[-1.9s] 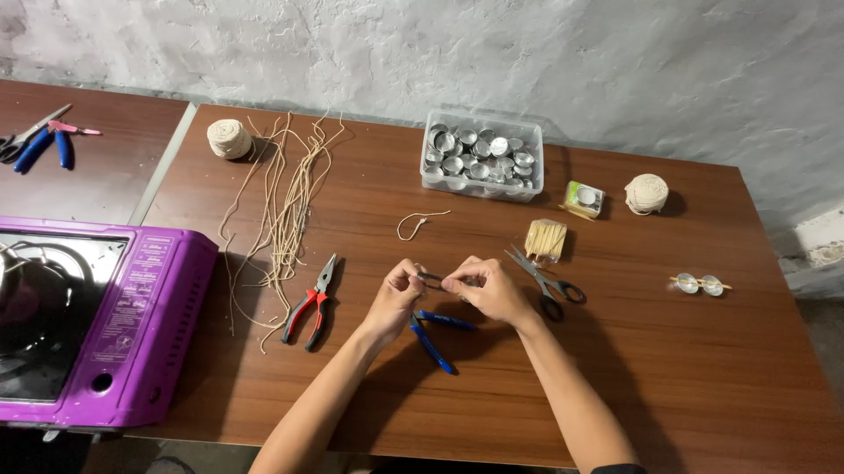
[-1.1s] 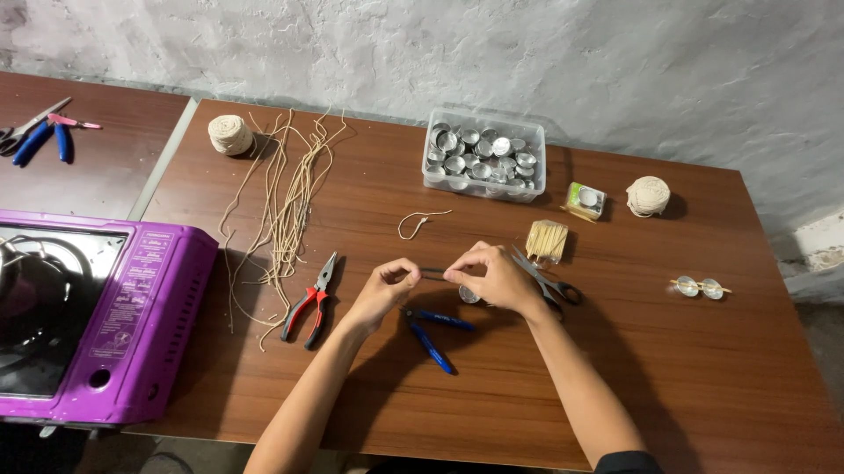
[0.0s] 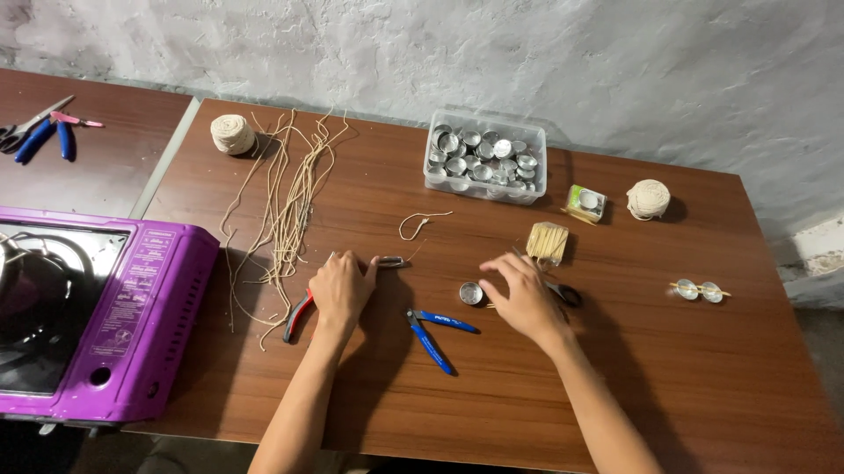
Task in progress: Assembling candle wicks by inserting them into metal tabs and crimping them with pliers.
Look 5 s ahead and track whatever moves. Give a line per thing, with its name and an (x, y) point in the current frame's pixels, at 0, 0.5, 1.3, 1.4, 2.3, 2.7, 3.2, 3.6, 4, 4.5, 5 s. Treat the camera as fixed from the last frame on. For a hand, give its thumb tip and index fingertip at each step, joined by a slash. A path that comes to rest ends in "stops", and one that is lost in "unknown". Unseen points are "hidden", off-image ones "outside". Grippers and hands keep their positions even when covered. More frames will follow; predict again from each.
blue-handled wire cutters: (429, 328) (429, 328) (429, 328) (429, 328) (386, 329) (344, 339) (369, 326) stops
pair of wooden toothpicks: (491, 305) (506, 304) (501, 309) (500, 309) (505, 317) (505, 317) (505, 317) hidden hidden hidden hidden
left hand: (374, 262)/(357, 275) (431, 294)/(423, 289) (426, 281)/(413, 280) (423, 284)/(411, 280) (372, 353)/(356, 356) (330, 358)/(318, 359) (396, 312)/(386, 304) (403, 288)/(397, 272) (462, 270)/(461, 267) (472, 269)/(472, 278) (477, 281)/(478, 283)
right hand: (483, 283)/(481, 272) (507, 308)/(506, 297) (507, 313)/(514, 318) (506, 315)/(512, 314) (405, 368)/(404, 355) (369, 369)/(361, 359) (430, 279)/(435, 278) (435, 276)/(442, 274) (465, 282)/(464, 290) (486, 290)/(482, 300) (476, 293)/(480, 308)

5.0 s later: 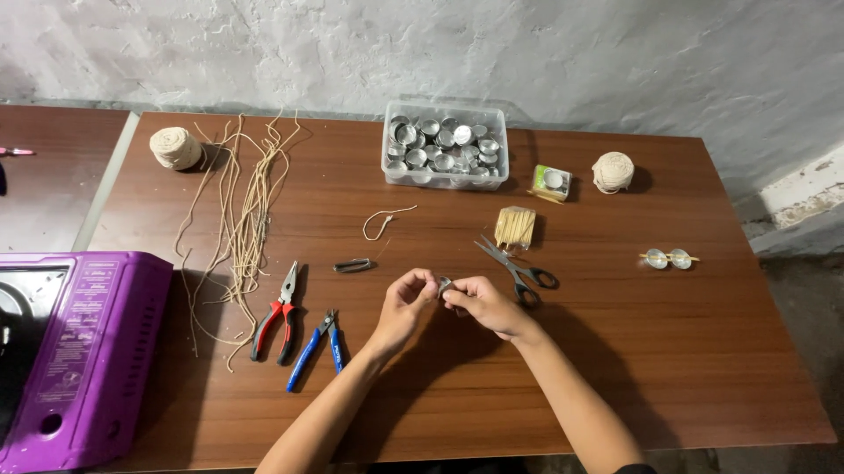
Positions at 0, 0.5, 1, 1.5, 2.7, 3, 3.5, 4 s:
pair of wooden toothpicks: hidden (474, 305) (473, 304) (461, 317) (453, 299) (462, 295) (454, 299) (455, 299)
left hand: (437, 280)/(439, 282) (438, 287)/(436, 286) (444, 290)/(444, 286) (468, 303)/(470, 294) (449, 299)/(448, 292) (444, 295)/(441, 287) (447, 302)/(446, 293) (452, 303)/(450, 293)
right hand: (439, 292)/(444, 307) (480, 311)/(486, 306) (481, 315)/(492, 314) (455, 306)/(451, 312) (452, 301)/(452, 296) (465, 300)/(464, 292) (453, 302)/(451, 291) (454, 298)/(451, 287)

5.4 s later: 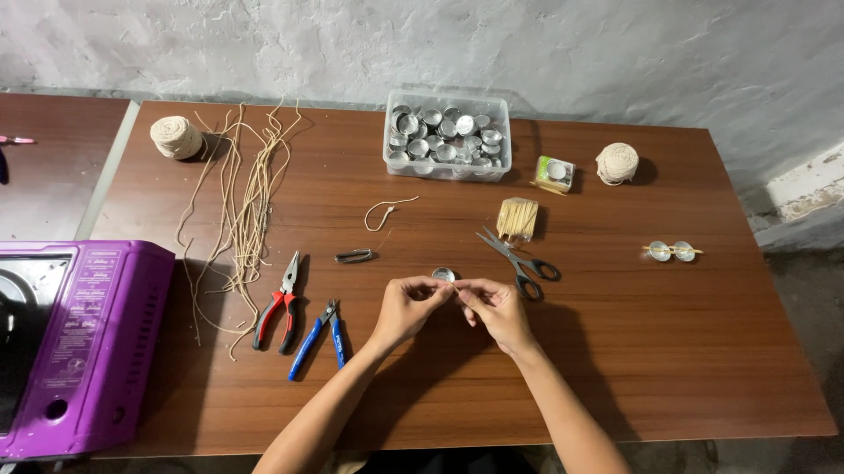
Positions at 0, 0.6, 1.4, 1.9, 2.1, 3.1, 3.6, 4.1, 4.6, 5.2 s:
left hand: (451, 290)/(452, 282) (452, 296)/(451, 291) (456, 299)/(456, 300) (460, 304)/(457, 297) (452, 301)/(451, 299) (458, 298)/(457, 295) (453, 293)/(454, 284) stops

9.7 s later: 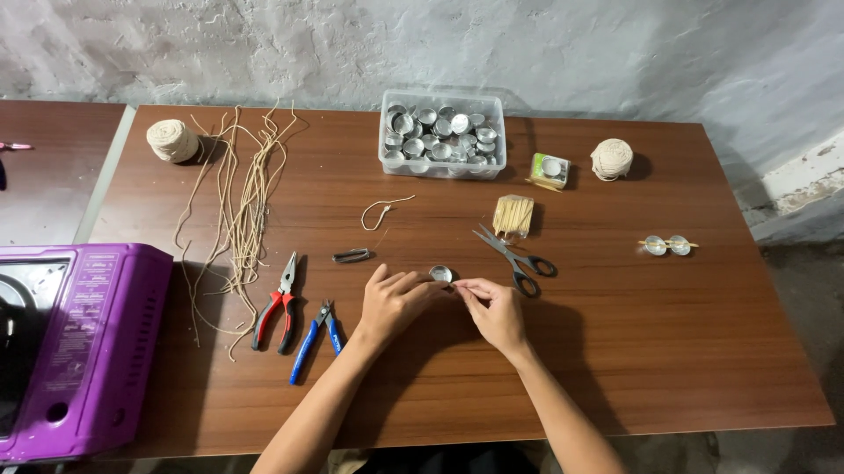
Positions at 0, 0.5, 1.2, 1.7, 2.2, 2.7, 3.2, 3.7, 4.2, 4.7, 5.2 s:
blue-handled wire cutters: (320, 332) (320, 332) (320, 332) (320, 332) (320, 332) (320, 332) (320, 332) (320, 332) (320, 332) (321, 332) (372, 320)
pair of wooden toothpicks: (452, 287) (450, 292) (441, 301) (432, 312) (442, 296) (445, 292) (449, 291) (451, 291) (452, 287) stops
left hand: (438, 286)/(440, 286) (434, 291)/(430, 298) (431, 304)/(425, 301) (429, 314)/(427, 310) (436, 301)/(433, 296) (439, 295)/(436, 294) (444, 296)/(442, 289) (442, 290)/(442, 288) (418, 293)/(414, 280) (343, 347)/(302, 332) (388, 322)/(393, 298)
right hand: (458, 289)/(452, 284) (458, 295)/(448, 290) (453, 305)/(441, 301) (440, 315)/(436, 314) (447, 298)/(444, 295) (450, 295)/(446, 292) (453, 290)/(448, 292) (452, 290)/(446, 285) (456, 285)/(449, 285) (454, 287)/(449, 292) (449, 288)/(444, 288)

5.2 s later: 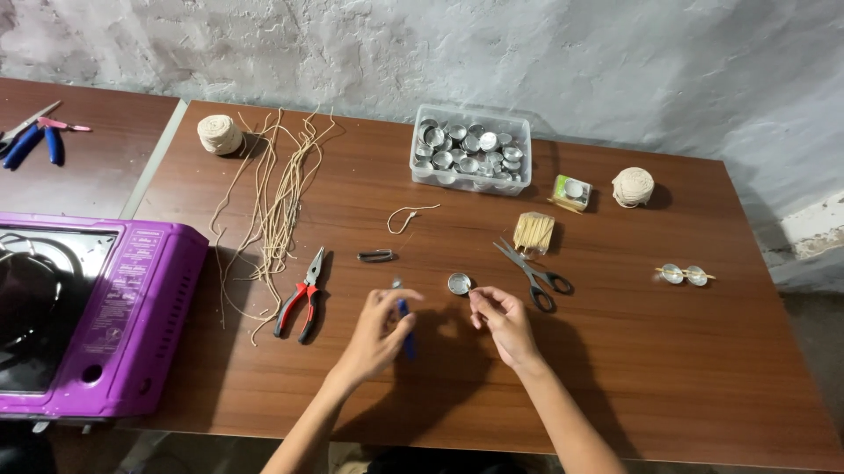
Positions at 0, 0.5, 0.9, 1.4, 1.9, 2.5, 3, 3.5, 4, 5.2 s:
blue-handled wire cutters: (398, 316) (459, 284) (453, 281) (448, 280) (450, 281) (451, 281) (472, 281) (500, 281) (520, 277) (487, 295)
pair of wooden toothpicks: (472, 290) (486, 283) (481, 284) (480, 286) (481, 287) (467, 285) (443, 274) (447, 268) (464, 288) (440, 267)
left hand: (412, 319)/(419, 297) (482, 284)/(479, 278) (476, 283)/(472, 279) (475, 285)/(474, 280) (478, 285)/(475, 280) (467, 284)/(468, 283) (440, 263)/(444, 270) (446, 268)/(451, 260) (469, 290)/(466, 282) (442, 266)/(441, 262)
right hand: (473, 293)/(467, 294) (486, 287)/(484, 283) (483, 287)/(481, 286) (479, 291)/(476, 291) (475, 290)/(473, 289) (470, 312)/(460, 288) (487, 302)/(469, 309) (530, 290)/(524, 310) (500, 298)/(504, 270) (495, 306)/(474, 296)

